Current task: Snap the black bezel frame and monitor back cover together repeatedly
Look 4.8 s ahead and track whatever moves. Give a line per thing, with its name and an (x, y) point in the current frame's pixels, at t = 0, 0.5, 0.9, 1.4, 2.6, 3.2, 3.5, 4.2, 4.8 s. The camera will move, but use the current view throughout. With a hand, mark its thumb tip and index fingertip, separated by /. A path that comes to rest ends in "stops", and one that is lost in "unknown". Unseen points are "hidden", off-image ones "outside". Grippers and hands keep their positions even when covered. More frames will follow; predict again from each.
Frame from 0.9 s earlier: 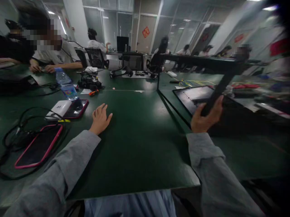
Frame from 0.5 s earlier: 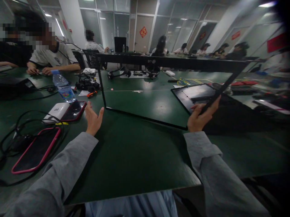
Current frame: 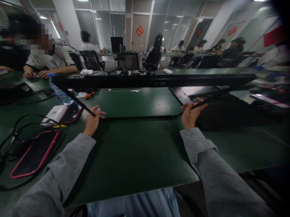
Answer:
black monitor bezel frame: (146, 98) (138, 91) (137, 102) (143, 88) (145, 93) (143, 92) (143, 92) (137, 91) (136, 107)
left hand: (100, 109)/(99, 107) (98, 108)/(95, 107) (102, 112)/(100, 112) (98, 110)/(96, 110) (101, 111)/(99, 108) (99, 110)/(95, 104) (99, 110)/(95, 104) (96, 110)/(94, 106) (100, 115)/(100, 114)
right hand: (190, 103)/(195, 99) (173, 108)/(175, 108) (174, 108)/(175, 110) (184, 105)/(185, 105) (180, 107)/(182, 108) (178, 108)/(179, 108) (178, 108)/(179, 108) (178, 107)/(181, 104) (175, 111)/(177, 108)

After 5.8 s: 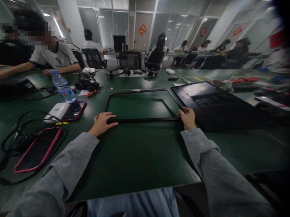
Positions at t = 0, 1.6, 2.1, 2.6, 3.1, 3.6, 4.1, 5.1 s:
black monitor bezel frame: (143, 105) (145, 92) (143, 88) (144, 86) (137, 92) (138, 101) (138, 102) (138, 99)
black monitor back cover: (213, 103) (219, 105) (215, 103) (173, 102) (138, 102) stops
left hand: (116, 123)/(115, 117) (114, 115)/(113, 113) (113, 113)/(112, 111) (110, 111)/(109, 109) (112, 114)/(110, 111) (113, 118)/(112, 114) (114, 121)/(112, 116) (101, 112)/(100, 107)
right hand: (178, 110)/(182, 109) (231, 124)/(259, 128) (221, 124)/(248, 126) unknown

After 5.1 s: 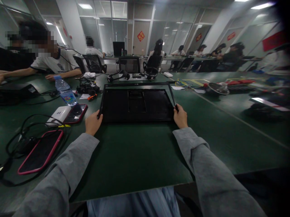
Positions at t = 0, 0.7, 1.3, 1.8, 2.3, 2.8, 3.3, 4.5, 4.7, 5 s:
left hand: (102, 115)/(101, 110) (101, 115)/(99, 112) (101, 114)/(99, 113) (102, 114)/(99, 111) (104, 115)/(100, 112) (106, 113)/(105, 104) (114, 119)/(112, 110) stops
right hand: (174, 109)/(175, 104) (173, 112)/(174, 106) (173, 112)/(174, 106) (174, 110)/(175, 106) (175, 110)/(175, 106) (173, 108)/(174, 102) (158, 112)/(163, 101) (159, 112)/(162, 103) stops

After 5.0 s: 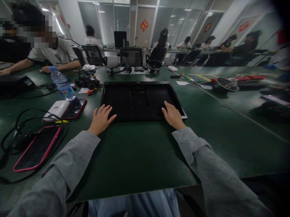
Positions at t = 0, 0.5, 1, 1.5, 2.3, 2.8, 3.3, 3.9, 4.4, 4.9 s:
right hand: (163, 108)/(164, 100) (162, 108)/(171, 95) (163, 108)/(170, 96) (162, 108)/(166, 98) (162, 108)/(163, 98) (162, 108)/(163, 99) (162, 108)/(163, 100) (162, 108)/(160, 104) (162, 108)/(168, 96) (162, 108)/(165, 98)

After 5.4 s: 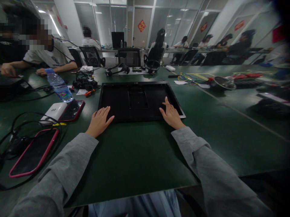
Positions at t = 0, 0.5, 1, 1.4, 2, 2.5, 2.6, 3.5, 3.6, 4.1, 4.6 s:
right hand: (160, 108)/(166, 97) (160, 108)/(165, 97) (160, 108)/(163, 98) (160, 109)/(163, 98) (166, 106)/(167, 97) (182, 106)/(191, 100) (180, 107)/(189, 101) (100, 104)/(98, 96) (98, 103)/(96, 97) (127, 86)/(130, 80) (164, 94)/(172, 88)

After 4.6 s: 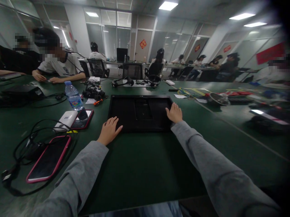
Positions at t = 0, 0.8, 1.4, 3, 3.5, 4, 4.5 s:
black monitor bezel frame: (142, 113) (143, 113) (140, 114) hidden (188, 103) (148, 105) (148, 104)
black monitor back cover: (142, 113) (144, 114) (142, 115) (216, 122) stops
left hand: (121, 126)/(119, 119) (111, 120)/(111, 113) (111, 121)/(113, 115) (115, 125)/(117, 119) (113, 121)/(112, 114) (104, 113)/(103, 119) (108, 116)/(104, 123)
right hand: (167, 107)/(174, 102) (176, 121)/(180, 116) (170, 118)/(172, 113) unknown

